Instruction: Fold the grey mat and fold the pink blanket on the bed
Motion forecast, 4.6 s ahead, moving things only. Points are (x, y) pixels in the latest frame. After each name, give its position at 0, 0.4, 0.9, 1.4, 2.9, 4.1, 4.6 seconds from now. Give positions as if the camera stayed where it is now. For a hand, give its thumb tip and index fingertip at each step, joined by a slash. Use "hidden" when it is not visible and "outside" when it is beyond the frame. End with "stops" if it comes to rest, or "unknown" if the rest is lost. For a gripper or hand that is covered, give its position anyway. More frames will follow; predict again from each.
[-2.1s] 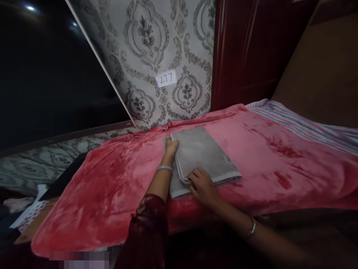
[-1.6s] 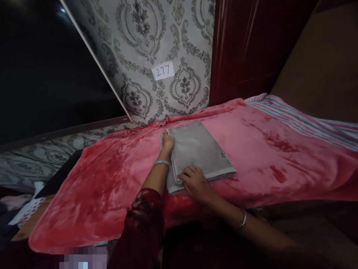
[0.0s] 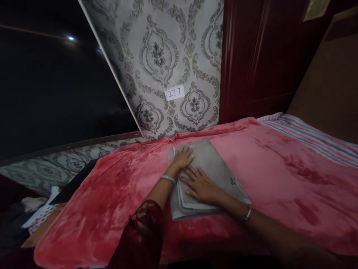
left hand: (193, 155)/(192, 148) (193, 158)/(190, 149) (192, 162)/(189, 152) (199, 199)/(197, 181) (185, 192)/(189, 191) (194, 152)/(187, 146) (180, 160)/(174, 153)
right hand: (186, 189)/(181, 175) (185, 205)/(176, 189) (196, 200)/(186, 184) (196, 170)/(192, 160) (183, 171)/(179, 161) (199, 149)/(196, 145) (194, 154)/(194, 149)

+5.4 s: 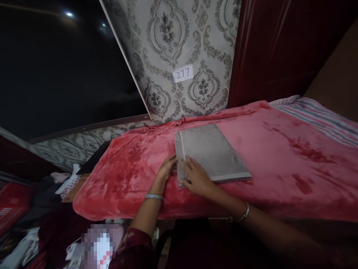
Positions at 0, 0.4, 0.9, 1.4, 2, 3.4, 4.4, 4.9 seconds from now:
grey folded mat: (209, 153) (209, 152) (207, 152) (214, 129) (207, 168) (201, 160) stops
left hand: (181, 159)/(181, 156) (181, 159)/(184, 156) (181, 164)/(186, 160) (170, 152)/(177, 153) (182, 159)/(182, 155) (175, 175)/(171, 164) (192, 143)/(187, 137) (189, 143)/(182, 137)
right hand: (181, 180)/(178, 160) (178, 155)/(182, 146) (182, 152)/(177, 145) (213, 103)/(207, 88) (228, 155)/(220, 143) (231, 166)/(226, 154) (196, 138)/(194, 132) (195, 140)/(193, 135)

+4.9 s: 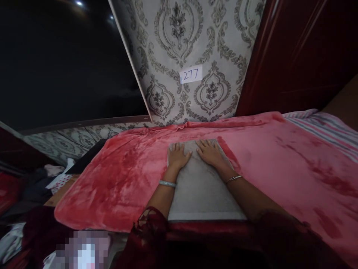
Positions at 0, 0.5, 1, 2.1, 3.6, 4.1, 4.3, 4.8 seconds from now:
left hand: (191, 151)/(184, 143) (177, 153)/(170, 146) (193, 182)/(186, 165) (209, 204)/(197, 180) (174, 194)/(169, 176) (216, 160)/(217, 152) (221, 159)/(225, 151) (219, 155)/(218, 145)
right hand: (198, 149)/(197, 142) (198, 149)/(197, 142) (198, 149)/(197, 142) (210, 168)/(204, 158) (239, 195)/(228, 181) (211, 181)/(209, 165) (208, 186)/(204, 170) (209, 189)/(204, 173)

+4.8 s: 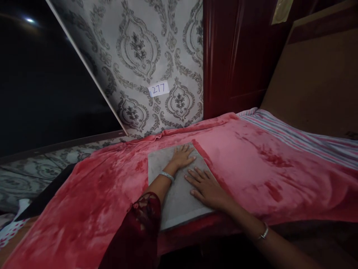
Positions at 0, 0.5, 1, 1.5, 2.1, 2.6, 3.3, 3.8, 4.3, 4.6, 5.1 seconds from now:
left hand: (195, 158)/(194, 149) (199, 171)/(201, 159) (210, 234)/(226, 225) (186, 208)/(186, 188) (150, 212)/(153, 205) (168, 221)/(175, 208) (159, 213)/(173, 201) (155, 213)/(171, 201) (147, 207)/(152, 204) (153, 180)/(156, 177) (156, 178)/(157, 172)
right hand: (191, 192)/(184, 178) (201, 208)/(192, 197) (182, 159)/(180, 149) (176, 166)/(173, 158) (205, 206)/(195, 193) (218, 213)/(210, 205) (222, 222)/(219, 222) (231, 215)/(228, 213) (226, 188)/(217, 185) (211, 172)/(207, 174) (198, 162)/(194, 162)

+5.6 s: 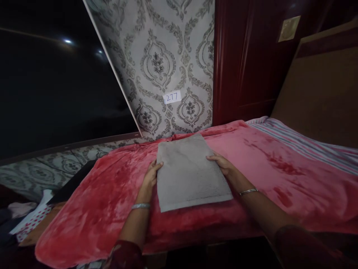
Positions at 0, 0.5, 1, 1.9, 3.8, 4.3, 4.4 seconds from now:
grey folded mat: (189, 171) (189, 175) (190, 175) (190, 176) (207, 181) (203, 176) (201, 177)
left hand: (165, 165)/(163, 159) (166, 168)/(163, 162) (167, 169)/(160, 161) (168, 169)/(159, 162) (176, 160)/(178, 155) (169, 159)/(170, 150) (166, 159)/(167, 153)
right hand: (206, 160)/(202, 152) (207, 162)/(203, 157) (207, 163)/(203, 156) (206, 164)/(202, 156) (223, 187)/(222, 182) (215, 189)/(213, 183) (212, 193)/(211, 186)

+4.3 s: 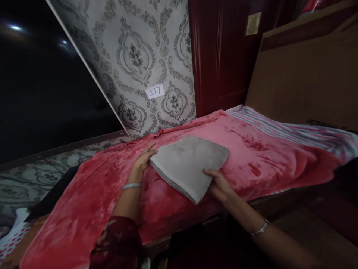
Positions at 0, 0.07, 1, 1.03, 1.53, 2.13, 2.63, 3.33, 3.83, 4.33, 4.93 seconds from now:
grey folded mat: (190, 164) (189, 165) (173, 172) stops
left hand: (158, 153)/(158, 145) (155, 153)/(155, 148) (144, 178)/(142, 173) (144, 178)/(142, 173) (145, 173)/(139, 168) (149, 169)/(145, 158) (180, 160)/(174, 153) (158, 164)/(150, 159) (189, 179)/(181, 166) (162, 189)/(155, 179) (207, 173)/(203, 161)
right hand: (201, 174)/(200, 168) (199, 177)/(198, 171) (201, 177)/(194, 177) (204, 169)/(197, 169) (195, 152)/(193, 146) (194, 150)/(190, 143) (183, 155)/(180, 148) (184, 154)/(181, 148) (191, 163)/(186, 156) (200, 160)/(194, 154) (210, 162)/(206, 163)

